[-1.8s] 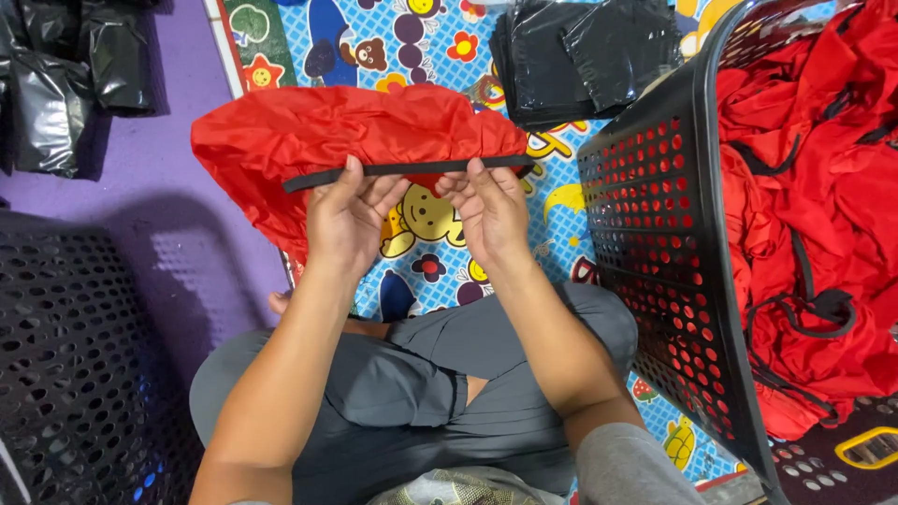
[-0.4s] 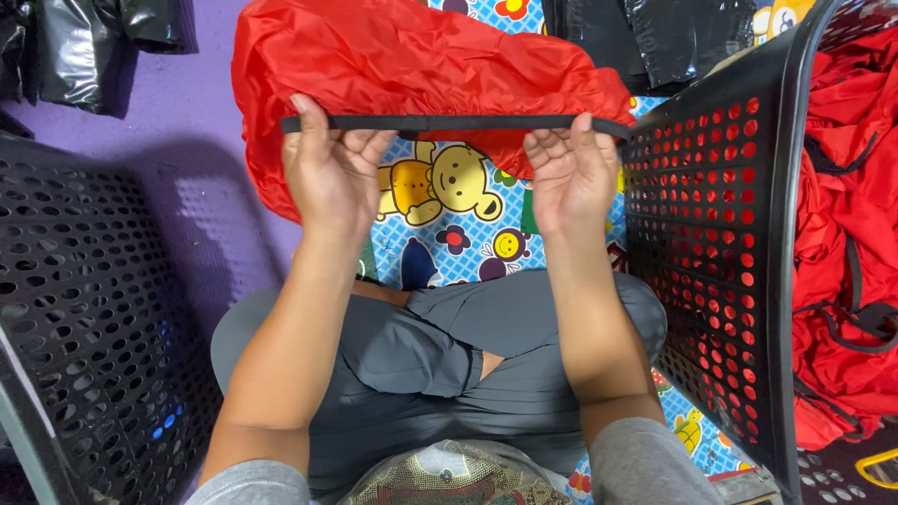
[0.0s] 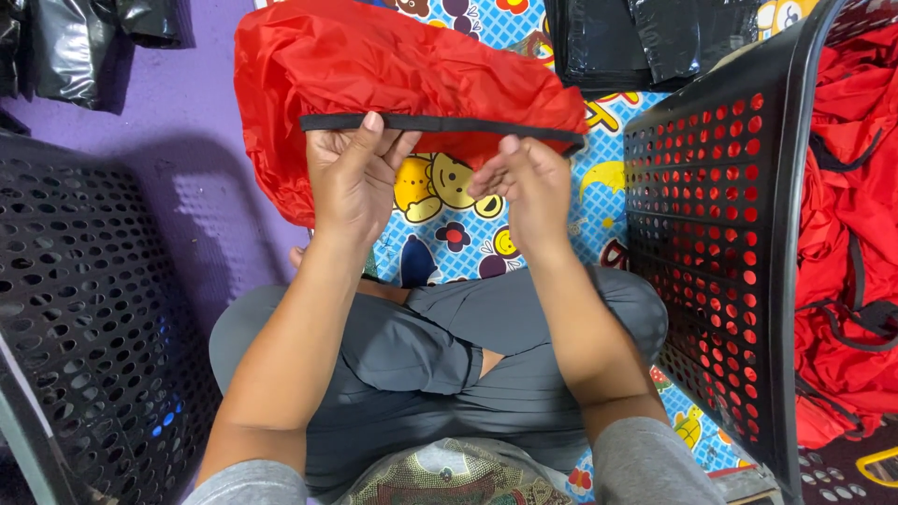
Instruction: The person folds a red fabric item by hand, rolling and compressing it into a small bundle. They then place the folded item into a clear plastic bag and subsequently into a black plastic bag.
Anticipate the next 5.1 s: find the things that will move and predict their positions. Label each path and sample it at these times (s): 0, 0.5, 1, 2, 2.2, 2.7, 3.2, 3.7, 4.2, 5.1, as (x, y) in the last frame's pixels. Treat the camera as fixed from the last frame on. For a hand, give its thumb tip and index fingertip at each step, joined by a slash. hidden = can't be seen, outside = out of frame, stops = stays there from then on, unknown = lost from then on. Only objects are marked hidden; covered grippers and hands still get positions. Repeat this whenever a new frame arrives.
red fabric cover with black trim: (400, 77) (370, 100) (363, 107) (366, 105) (372, 104) (391, 94) (386, 93) (379, 93) (387, 96) (503, 78)
left hand: (370, 114)/(355, 93) (418, 141)/(395, 100) (437, 151)/(396, 119) (443, 158)/(407, 118) (450, 165)/(412, 119) (429, 146)/(392, 103) (431, 149)/(398, 114) (440, 157)/(410, 118) (367, 121)/(341, 178) (376, 132)/(325, 57)
right hand: (511, 139)/(491, 167) (473, 157)/(468, 151) (473, 161)/(464, 161) (463, 162)/(466, 154) (465, 166)/(468, 167) (456, 171)/(470, 174) (458, 169)/(456, 167) (458, 167)/(463, 159) (528, 150)/(522, 146) (563, 142)/(555, 141)

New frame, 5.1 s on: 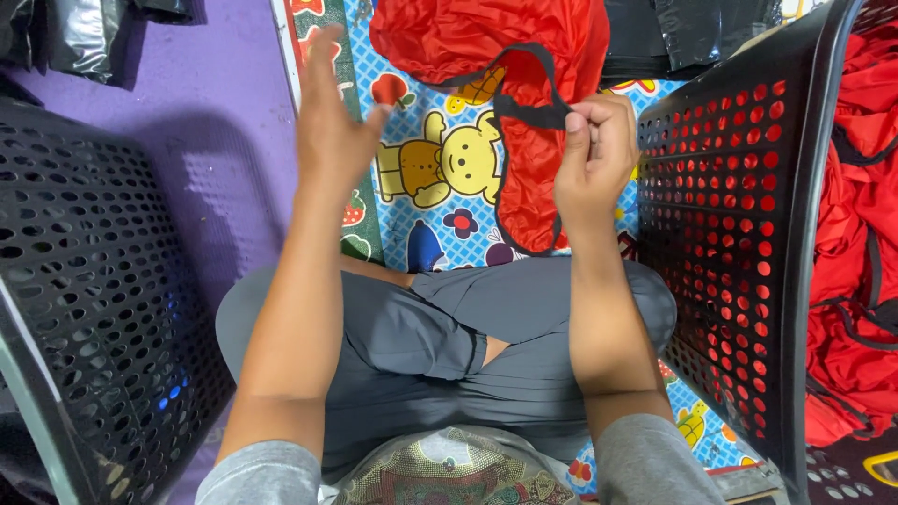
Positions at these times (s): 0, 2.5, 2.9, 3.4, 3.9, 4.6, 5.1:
red fabric cover with black trim: (519, 49) (396, 123) (408, 114) (400, 84) (408, 84) (421, 85) (401, 100)
left hand: (387, 109)/(337, 28) (138, 50)/(99, 16) (257, 80)/(223, 44) unknown
right hand: (579, 116)/(571, 117) (585, 138)/(600, 136) (581, 120)/(596, 118) (587, 124)/(585, 118) (517, 174)/(547, 137) (561, 157)/(560, 145) (558, 173)/(572, 142)

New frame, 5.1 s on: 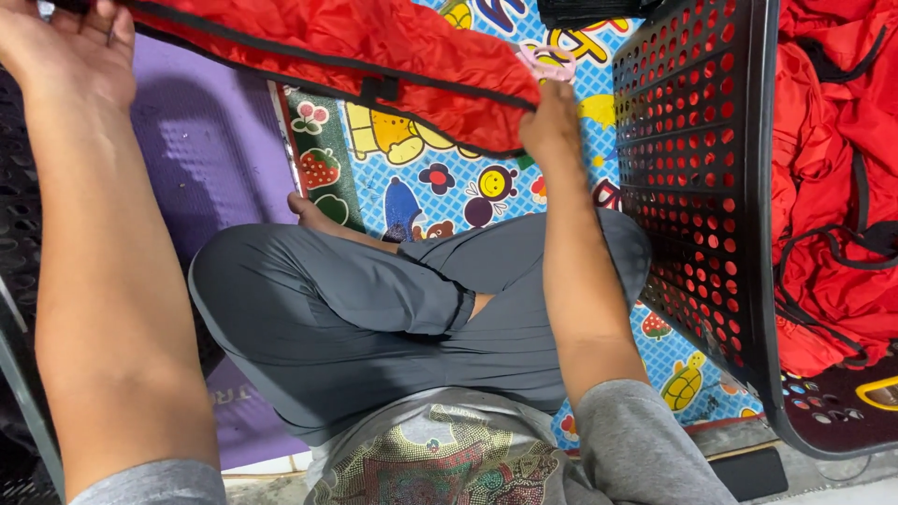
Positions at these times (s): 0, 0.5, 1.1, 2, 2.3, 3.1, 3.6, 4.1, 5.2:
red fabric cover with black trim: (358, 45) (356, 40) (358, 20) (340, 22) (341, 33) (329, 46) (314, 45) (309, 42) (312, 55)
left hand: outside (341, 96)/(352, 82) (411, 78)/(415, 76) (303, 38)/(256, 31) (294, 48)/(277, 52) (284, 58)/(284, 77) (416, 117)/(407, 115) (429, 119)/(412, 112) (436, 126)/(432, 107)
right hand: (527, 117)/(540, 85) (511, 87)/(535, 44) (481, 125)/(487, 115) (530, 105)/(544, 84) (520, 131)/(538, 93) (515, 141)/(515, 120) (493, 140)/(506, 99) (469, 154)/(458, 134) (486, 117)/(490, 101)

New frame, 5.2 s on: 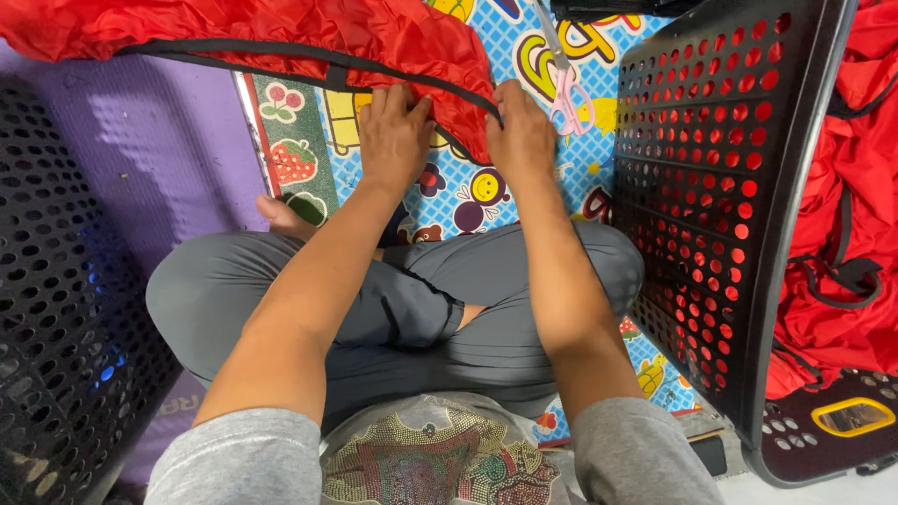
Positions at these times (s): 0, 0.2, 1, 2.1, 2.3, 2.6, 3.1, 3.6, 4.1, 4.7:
red fabric cover with black trim: (288, 31) (286, 34) (291, 28) (316, 34) (315, 31) (318, 32) (314, 38) (347, 19) stops
left hand: (430, 121)/(426, 101) (423, 123)/(426, 118) (432, 115)/(413, 96) (454, 144)/(430, 110) (435, 146)/(456, 136) (450, 163)/(479, 151) (462, 211)/(491, 188) (463, 208)/(492, 183) (448, 160)/(454, 130) (437, 150)/(383, 62)
right hand: (488, 120)/(495, 104) (468, 132)/(475, 120) (473, 103)/(485, 106) (482, 137)/(487, 123) (477, 140)/(492, 117) (494, 131)/(499, 114) (495, 86)/(495, 74) (473, 30)/(473, 24) (478, 97)/(481, 94) (466, 177)/(448, 157)

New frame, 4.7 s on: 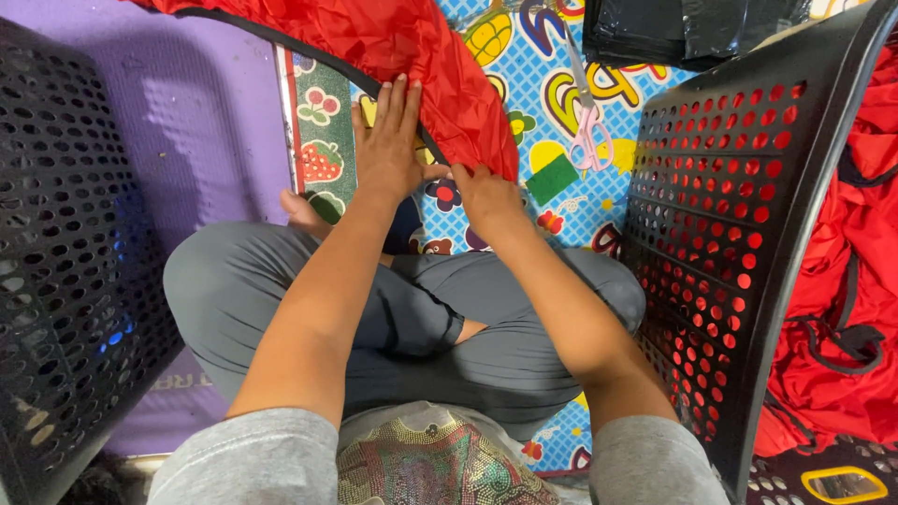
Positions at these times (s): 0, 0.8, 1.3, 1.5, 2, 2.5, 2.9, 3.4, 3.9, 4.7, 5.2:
red fabric cover with black trim: (386, 42) (352, 10) (358, 7) outside (353, 8) (361, 23) (391, 23) (394, 20) (392, 21) (404, 34) (410, 32)
left hand: (453, 170)/(412, 84) (455, 162)/(409, 88) (454, 162)/(410, 90) (454, 163)/(411, 90) (455, 158)/(416, 100) (454, 159)/(408, 93) (455, 161)/(411, 93) (456, 160)/(416, 91) (456, 163)/(418, 92) (415, 108)/(376, 49) (414, 101)/(375, 48)
right hand: (477, 199)/(462, 178) (463, 16)/outside outside/(532, 7) (474, 57)/(482, 30) (460, 199)/(447, 151) (457, 50)/(470, 27) outside (466, 23)/(500, 7) (443, 131)/(442, 104) (445, 153)/(440, 136) outside

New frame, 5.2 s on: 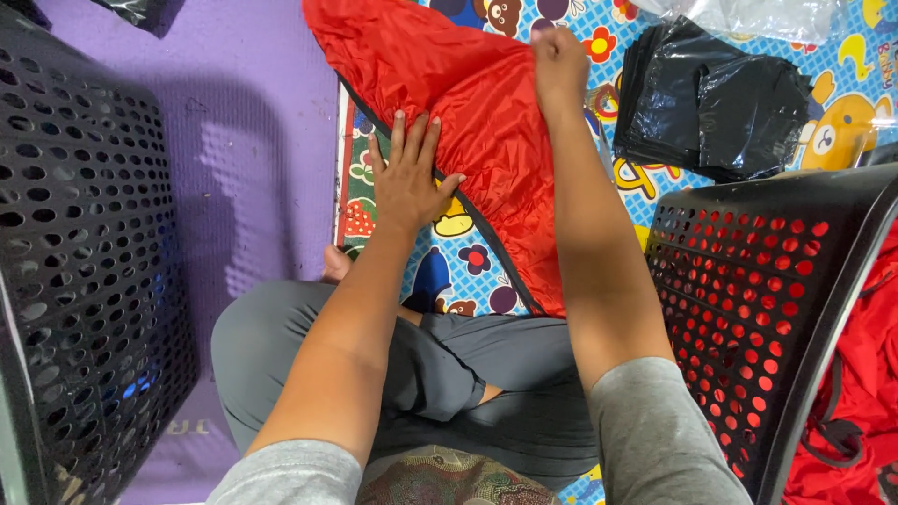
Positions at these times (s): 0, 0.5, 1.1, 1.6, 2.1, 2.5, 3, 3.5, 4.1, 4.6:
red fabric cover with black trim: (470, 112) (474, 108) (479, 114) (483, 115) (481, 120) (492, 113) (501, 101) (495, 100) (487, 104) (487, 104)
left hand: (466, 173)/(435, 120) (426, 147)/(430, 115) (397, 112)/(400, 103) (408, 112)/(399, 116) (385, 126)/(394, 94) (440, 135)/(421, 91) (451, 141)/(417, 86) (446, 129)/(412, 86) (435, 136)/(402, 80) (454, 147)/(426, 100)
right hand: (523, 41)/(525, 41) (457, 168)/(462, 151) (462, 196)/(454, 172) (456, 201)/(451, 172) (460, 198)/(453, 162) (475, 169)/(475, 145) (591, 41)/(574, 36) (566, 31)/(568, 52) (505, 168)/(514, 133) (487, 145)/(488, 122)

